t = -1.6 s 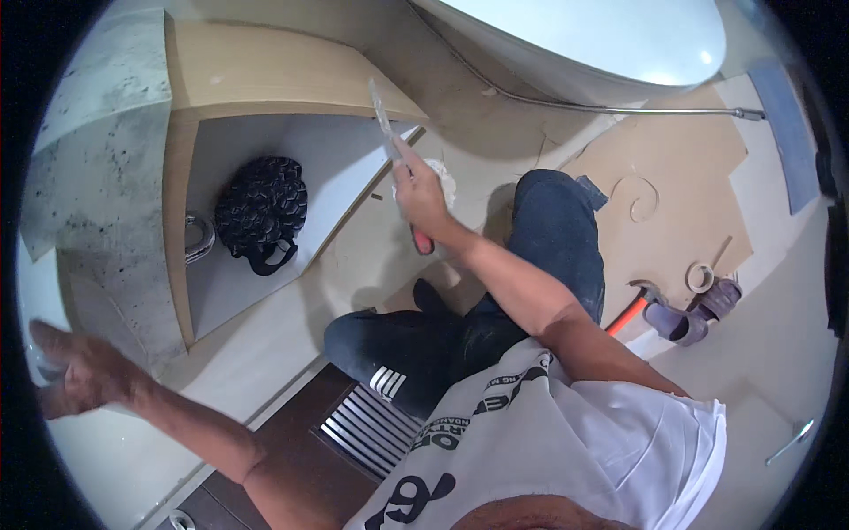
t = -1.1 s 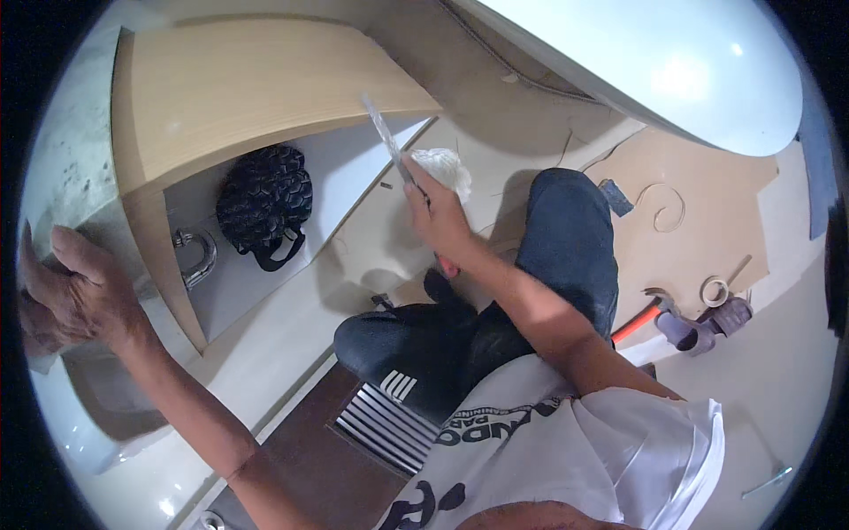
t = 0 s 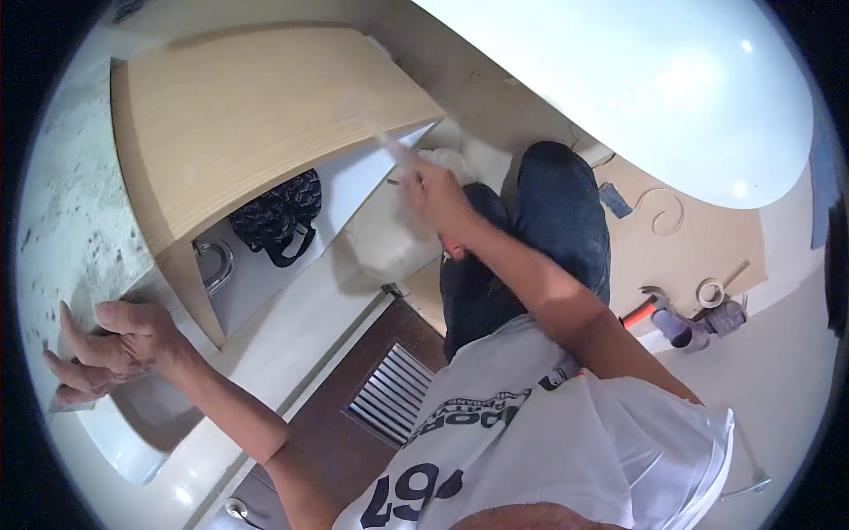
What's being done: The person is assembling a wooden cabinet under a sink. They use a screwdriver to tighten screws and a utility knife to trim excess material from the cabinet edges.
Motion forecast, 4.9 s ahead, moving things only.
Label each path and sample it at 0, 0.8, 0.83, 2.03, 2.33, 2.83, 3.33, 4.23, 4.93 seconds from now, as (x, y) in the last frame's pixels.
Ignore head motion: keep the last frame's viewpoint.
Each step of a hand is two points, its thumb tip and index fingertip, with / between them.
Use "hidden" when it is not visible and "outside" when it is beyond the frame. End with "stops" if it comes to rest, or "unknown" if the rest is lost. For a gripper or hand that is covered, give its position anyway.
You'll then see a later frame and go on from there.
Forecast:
metal file with red and black handle: (409, 168) (380, 170) (346, 186) (520, 169) (474, 153) (419, 118) (486, 134) (410, 150) (422, 162)
left hand: (91, 304)/(61, 290) (91, 306)/(55, 289) (94, 310)/(56, 294) (419, 139)/(418, 116) (465, 199)/(469, 182) (300, 169)/(262, 165) (270, 116)/(270, 115) (245, 146)/(228, 144) (232, 160)/(222, 162)
right hand: (408, 164)/(402, 147) (392, 167)/(382, 140) (378, 179)/(365, 149) (513, 155)/(510, 158) (465, 139)/(469, 123) (417, 134)/(424, 120) (480, 130)/(477, 126) (412, 160)/(413, 166) (425, 166)/(424, 175)

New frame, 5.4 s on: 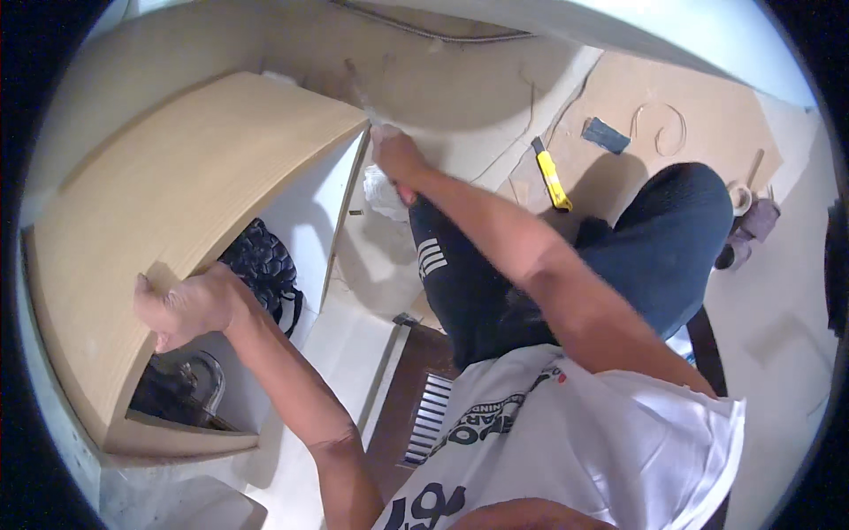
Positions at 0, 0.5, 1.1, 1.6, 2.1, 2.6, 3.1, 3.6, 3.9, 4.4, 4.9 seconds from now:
metal file with red and black handle: (378, 129) (400, 153) (348, 165) (389, 131) (337, 215) (368, 153) (440, 158) (538, 99) stops
yellow utility knife: (550, 175) (550, 175) (550, 175) (550, 175) (550, 175) (550, 175) (550, 175) (542, 173) (466, 177) (372, 162) (374, 168)
left hand: (151, 272)/(141, 278) (159, 291)/(153, 293) (161, 286)/(158, 290) (151, 271)/(155, 262) (174, 279)/(168, 297) (162, 277)/(152, 277) (178, 257)/(160, 278) (167, 250)/(154, 255) (174, 263)/(156, 274) (202, 262)/(170, 291) (204, 270)/(174, 305)
right hand: (374, 144)/(381, 150) (393, 175)/(399, 170) (358, 185)/(364, 190) (386, 140)/(394, 143) (361, 227)/(373, 228) (367, 159)/(378, 169) (443, 164)/(441, 154) (535, 156)/(549, 147) (452, 143)/(463, 129) (377, 144)/(370, 137) (381, 129)/(385, 128)

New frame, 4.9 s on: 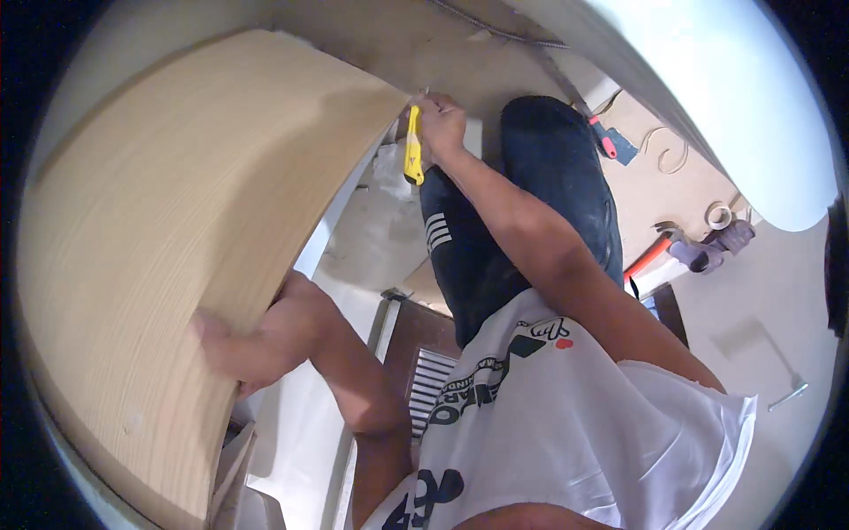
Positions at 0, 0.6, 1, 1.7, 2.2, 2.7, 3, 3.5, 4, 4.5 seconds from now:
yellow utility knife: (414, 142) (416, 161) (414, 142) (412, 155) (395, 205) (404, 153) (426, 156) (416, 151) (406, 186) (415, 146)
left hand: (232, 251)/(199, 301) (250, 226)/(202, 276) (250, 243)/(206, 290) (234, 227)/(205, 271) (209, 252)/(188, 259) (209, 239)/(193, 261) (220, 226)/(188, 238) (228, 237)/(190, 259) (194, 273)/(187, 294) (173, 311)/(167, 303)
right hand: (416, 100)/(418, 99) (402, 110)/(404, 112) (415, 89)/(416, 92) (412, 100)/(415, 107) (372, 134)/(374, 129) (414, 91)/(414, 95) (413, 90)/(416, 96) (413, 93)/(412, 101) (372, 138)/(365, 135) (408, 100)/(411, 104)

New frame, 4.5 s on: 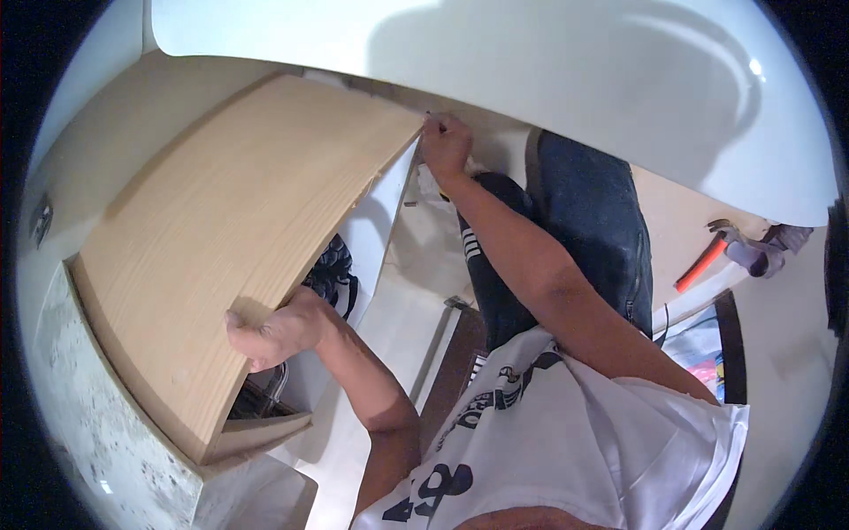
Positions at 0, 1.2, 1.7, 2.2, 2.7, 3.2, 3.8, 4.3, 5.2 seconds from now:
yellow utility knife: (439, 164) hidden (443, 171) (469, 170) (538, 183) (401, 180) (403, 211) (406, 190) (443, 141)
left hand: (220, 315)/(218, 310) (235, 315)/(221, 314) (228, 327)/(221, 317) (374, 282)/(346, 267) (387, 201)/(374, 170) (475, 217)/(464, 210) unknown
right hand: (431, 120)/(436, 122) (384, 179)/(380, 175) (421, 121)/(428, 108) (442, 115)/(440, 122) (501, 139)/(502, 133) (409, 183)/(383, 157) (393, 213)/(372, 190) (386, 196)/(374, 182) (427, 139)/(429, 130)

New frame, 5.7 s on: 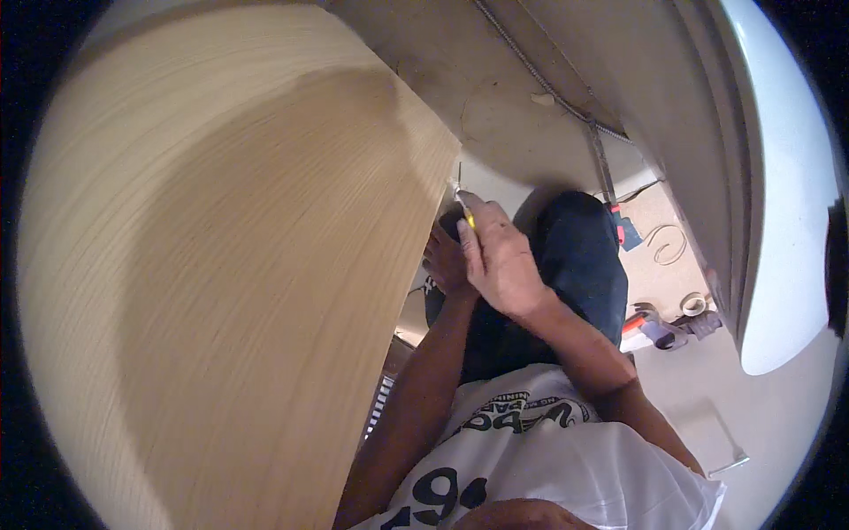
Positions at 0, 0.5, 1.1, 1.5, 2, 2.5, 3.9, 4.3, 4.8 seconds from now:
yellow utility knife: (470, 217) (459, 217) (457, 218) (456, 203) (458, 203) (462, 183) (468, 166) (470, 179) (462, 172)
right hand: (466, 226)/(467, 197) (460, 233)/(460, 211) (457, 225)/(461, 204) (459, 216)/(463, 198) (460, 213)/(462, 193) (462, 190)/(467, 180) (465, 174)/(470, 162) (455, 132)/(456, 144) (455, 138)/(449, 140)

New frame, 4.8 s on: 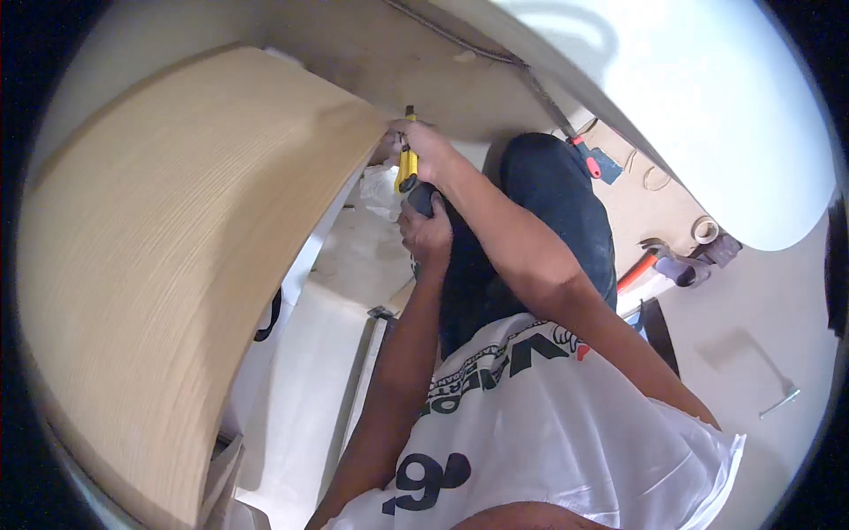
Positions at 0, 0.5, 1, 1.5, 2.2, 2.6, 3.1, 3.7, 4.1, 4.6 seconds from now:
yellow utility knife: (409, 152) (407, 143) (437, 153) (428, 145) (440, 152) (418, 152) (418, 151) (421, 154) (418, 145) (426, 143)
left hand: (435, 199)/(402, 206) (439, 199)/(408, 209) (444, 195)/(410, 205) (451, 195)/(409, 198) (451, 200)/(407, 199) (451, 201)/(407, 200) (454, 202)/(410, 201) (457, 197)/(414, 200) stops
right hand: (393, 124)/(388, 128) (404, 147)/(399, 136) (426, 131)/(423, 138) (422, 148)/(409, 127) (427, 167)/(422, 152) (425, 162)/(416, 145) (428, 163)/(419, 146) (421, 159)/(420, 148) (425, 156)/(421, 144) (428, 154)/(425, 141)

